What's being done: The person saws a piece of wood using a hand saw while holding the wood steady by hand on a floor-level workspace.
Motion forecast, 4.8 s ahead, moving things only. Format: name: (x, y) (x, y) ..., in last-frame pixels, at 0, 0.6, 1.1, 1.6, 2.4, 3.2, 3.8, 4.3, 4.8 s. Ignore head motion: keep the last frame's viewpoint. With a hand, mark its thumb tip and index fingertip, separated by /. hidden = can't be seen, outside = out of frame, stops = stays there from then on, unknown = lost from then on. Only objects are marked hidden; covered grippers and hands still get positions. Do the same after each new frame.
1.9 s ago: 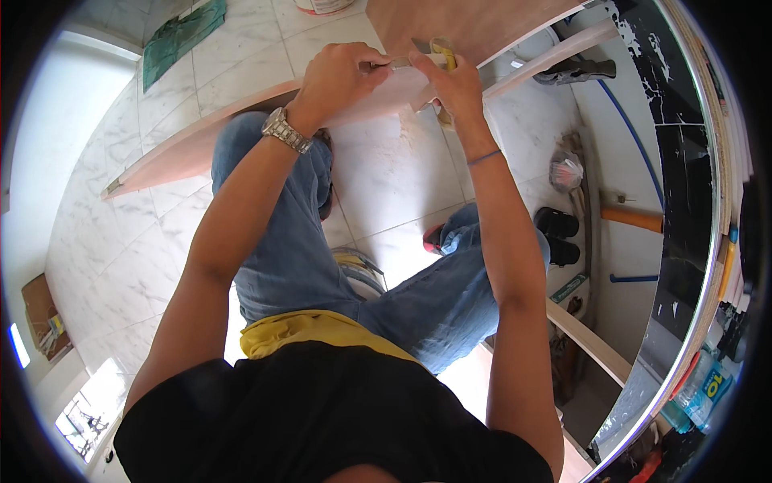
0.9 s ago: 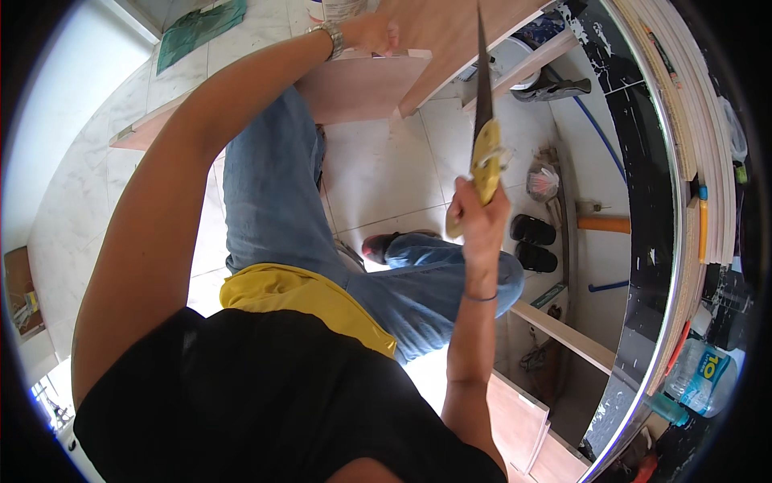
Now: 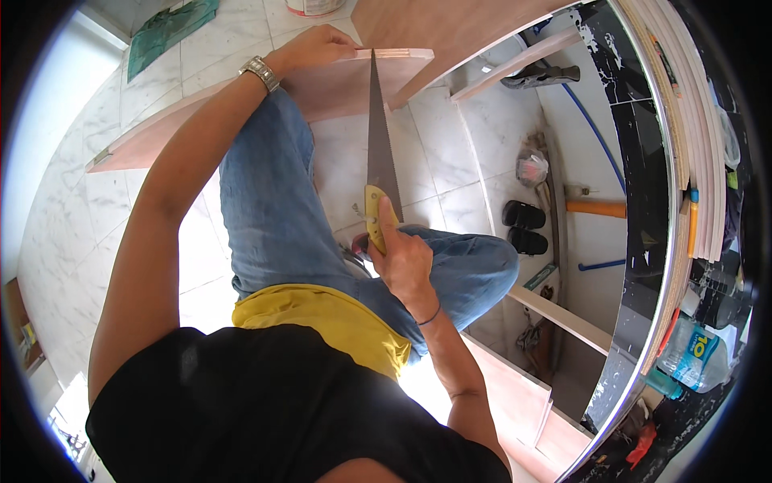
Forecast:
hand saw with yellow handle: (381, 175) (382, 162) (392, 104) (382, 132) (385, 130) (397, 75) (389, 114) (383, 121) (400, 78)
left hand: (346, 49)/(359, 44) (346, 70)/(341, 60) (345, 72)/(347, 61) (344, 74)/(345, 59) (345, 76)/(345, 60) (351, 74)/(344, 59) (338, 75)/(336, 65) stops
right hand: (375, 245)/(388, 196) (378, 226)/(388, 172) (384, 183)/(394, 128) (381, 195)/(390, 141) (382, 188)/(390, 135) (384, 134)/(396, 81) (382, 171)/(392, 118) (379, 187)/(385, 130) (388, 147)/(400, 95)

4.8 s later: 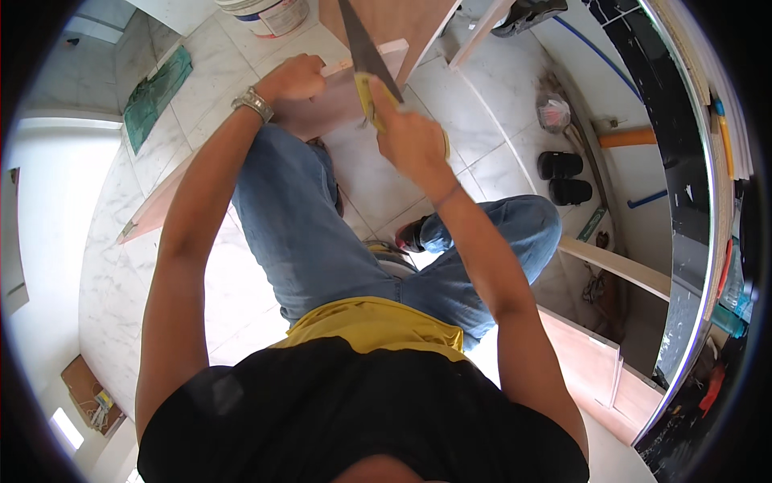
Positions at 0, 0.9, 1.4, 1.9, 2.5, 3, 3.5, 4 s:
hand saw with yellow handle: (373, 72) (379, 103) (393, 96) (393, 110) (397, 130) (376, 85) (381, 95) (380, 108)
left hand: (315, 93)/(312, 86) (312, 90)/(311, 80) (308, 92)/(307, 79) (305, 101)/(310, 86) stops
right hand: (389, 143)/(378, 90) (392, 166)/(381, 110) (398, 157)/(405, 117) (409, 145)/(406, 157) (402, 146)/(405, 160) (389, 117)/(387, 128) (393, 121)/(390, 134) (389, 133)/(390, 145)

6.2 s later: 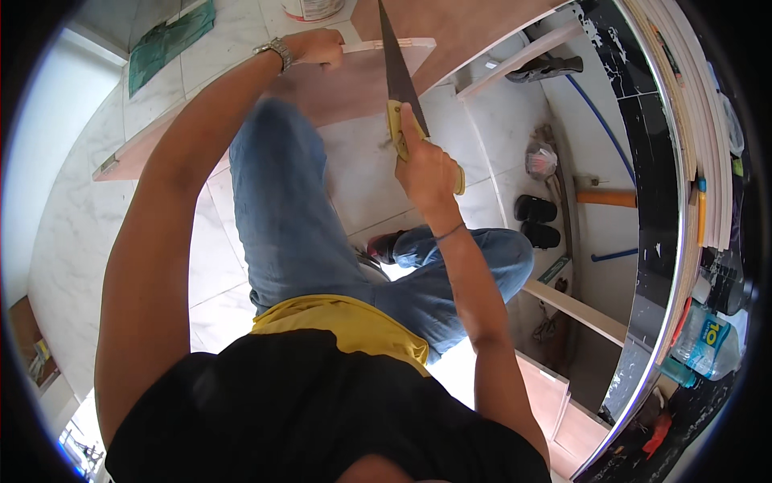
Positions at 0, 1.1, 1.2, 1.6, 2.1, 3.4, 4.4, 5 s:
hand saw with yellow handle: (403, 99) (408, 79) (399, 114) (394, 164) (400, 113) (398, 106) (409, 139) (397, 97)
left hand: (322, 66)/(328, 60) (328, 77)/(335, 69) (326, 79)/(334, 70) (324, 82)/(332, 74) (326, 80)/(337, 71) (326, 85)/(334, 78) stops
right hand: (406, 172)/(407, 119) (408, 141)/(411, 91) (402, 173)/(403, 123) (402, 209)/(401, 163) (409, 183)/(405, 136) (401, 168)/(400, 123) (417, 181)/(416, 176) (404, 120)/(398, 133)

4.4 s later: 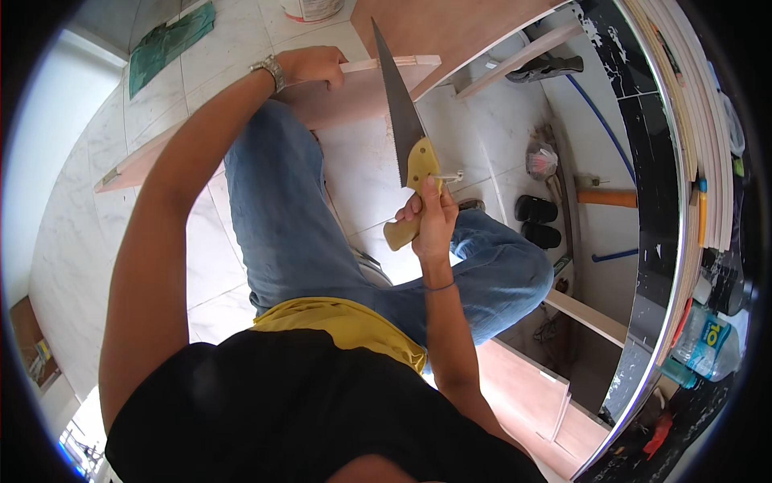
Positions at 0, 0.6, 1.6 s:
hand saw with yellow handle: (411, 140) (400, 97) (404, 119)
right hand: (419, 181)/(418, 176) (407, 120)/(400, 133) (408, 140)/(404, 151)

